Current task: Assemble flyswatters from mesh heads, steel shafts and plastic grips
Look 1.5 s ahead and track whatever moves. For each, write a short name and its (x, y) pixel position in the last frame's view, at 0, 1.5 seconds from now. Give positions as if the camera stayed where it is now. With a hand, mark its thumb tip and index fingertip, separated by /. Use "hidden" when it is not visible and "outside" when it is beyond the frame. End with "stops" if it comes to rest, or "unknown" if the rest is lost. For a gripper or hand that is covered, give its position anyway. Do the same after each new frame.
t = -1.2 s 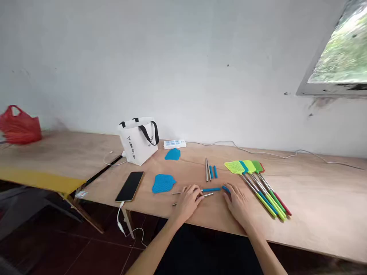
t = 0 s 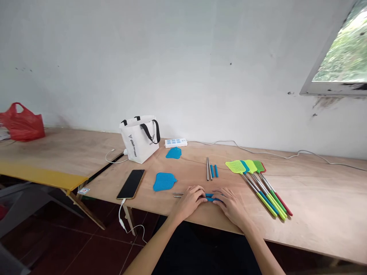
steel shaft with blue grip: (203, 195) (207, 186)

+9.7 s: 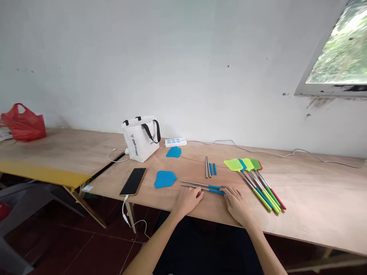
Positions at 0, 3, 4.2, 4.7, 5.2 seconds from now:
steel shaft with blue grip: (206, 186) (206, 186) (206, 189) (217, 190) (220, 190)
steel shaft: (196, 188) (191, 205) (202, 191) (203, 189) (206, 189)
blue plastic grip: (217, 192) (211, 214) hidden hidden hidden
blue mesh swatter head: (165, 179) (168, 177) (165, 175) (180, 168) (188, 176)
left hand: (202, 193)/(198, 198) (172, 182)/(169, 176) (165, 182)/(157, 165) (181, 170)/(177, 163) (189, 175)/(183, 171)
right hand: (227, 196)/(218, 190) (208, 237)/(197, 226) (209, 191)/(207, 194) (218, 190)/(214, 192) (217, 190)/(212, 187)

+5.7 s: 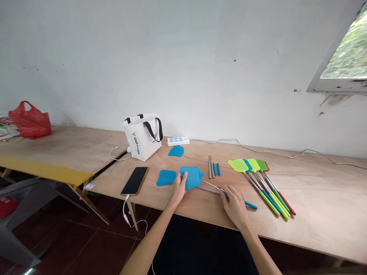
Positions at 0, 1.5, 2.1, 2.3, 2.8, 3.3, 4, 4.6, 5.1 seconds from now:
steel shaft with blue grip: (225, 193) (219, 192) hidden hidden hidden (217, 192) (218, 192) (219, 190) (220, 194)
steel shaft: (210, 191) (220, 193) (225, 196) (226, 197) (228, 197) (223, 201) stops
blue plastic grip: hidden (250, 203) (255, 207) (256, 209) (258, 209) (253, 210) (253, 210) (255, 211) (253, 213)
blue mesh swatter head: (192, 177) (194, 180) (199, 183) (200, 183) (202, 185) (196, 191) stops
blue mesh swatter head: (166, 178) (166, 178) (166, 178) (166, 178) (166, 178) (166, 178) (168, 175) (177, 166) (182, 169)
left hand: (187, 171)/(186, 177) (192, 173)/(191, 177) (198, 180)/(195, 178) (200, 184)/(194, 175) (203, 188)/(200, 180) (188, 173)/(187, 176) (171, 181)/(165, 171) (176, 168)/(168, 157) (179, 171)/(176, 161)
right hand: (222, 191)/(218, 190) (218, 194)/(213, 191) (220, 194)/(215, 196) (221, 194)/(215, 195) (221, 195)/(215, 195) (213, 196)/(209, 195) (213, 196)/(208, 192) (215, 194)/(210, 190) (211, 199)/(207, 191)

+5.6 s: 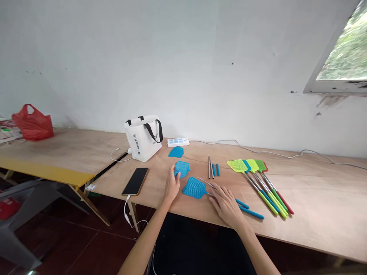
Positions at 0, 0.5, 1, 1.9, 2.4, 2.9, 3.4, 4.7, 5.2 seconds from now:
steel shaft with blue grip: (220, 192) (222, 191) (221, 190) (222, 190) (230, 195) (232, 197) (234, 198) (232, 194) (228, 189)
steel shaft: (223, 201) (223, 201) (223, 201) (223, 201) (223, 201) (224, 201) (224, 200) (222, 195) (219, 194)
blue plastic grip: (252, 213) (252, 213) (252, 214) (252, 214) (254, 213) (254, 214) (254, 213) (250, 205) (247, 204)
blue mesh swatter head: (182, 170) (186, 171) (185, 172) (185, 173) (189, 177) (194, 180) (196, 181) (195, 179) (193, 177)
left hand: (179, 171)/(177, 163) (183, 172)/(180, 163) (182, 172)/(180, 164) (184, 174)/(182, 168) (189, 179)/(186, 172) (192, 182)/(190, 176) (196, 186)/(192, 177) (193, 180)/(190, 175) (190, 178)/(187, 175)
right hand: (211, 198)/(207, 185) (212, 197)/(208, 182) (213, 197)/(208, 182) (213, 197)/(207, 184) (219, 193)/(215, 187) (220, 193)/(216, 191) (224, 195)/(215, 190) (221, 196)/(214, 191) (221, 193)/(218, 190)

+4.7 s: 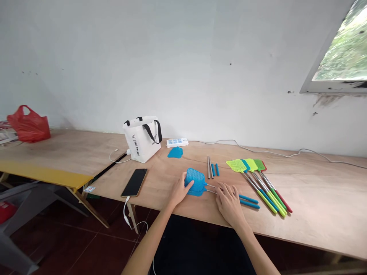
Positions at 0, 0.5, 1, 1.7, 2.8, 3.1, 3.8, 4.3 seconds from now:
steel shaft with blue grip: (231, 193) (228, 188) (230, 186) (224, 183) (221, 184) (221, 184) (222, 185) (223, 188)
steel shaft: (221, 195) (219, 194) (219, 194) (216, 190) (210, 191) stops
blue plastic grip: (249, 204) (246, 203) (243, 202) (238, 199) (232, 194) stops
blue mesh swatter head: (195, 189) (195, 189) (193, 186) (192, 181) (187, 187) stops
blue mesh swatter head: (195, 180) (193, 178) (194, 179) (191, 175) (188, 179) stops
right hand: (221, 196)/(214, 191) (221, 193)/(218, 190) (232, 193)/(229, 190) (232, 197)/(226, 194) (228, 193)/(225, 182) (227, 193)/(226, 183) (233, 189)/(231, 188) (229, 192)/(231, 191)

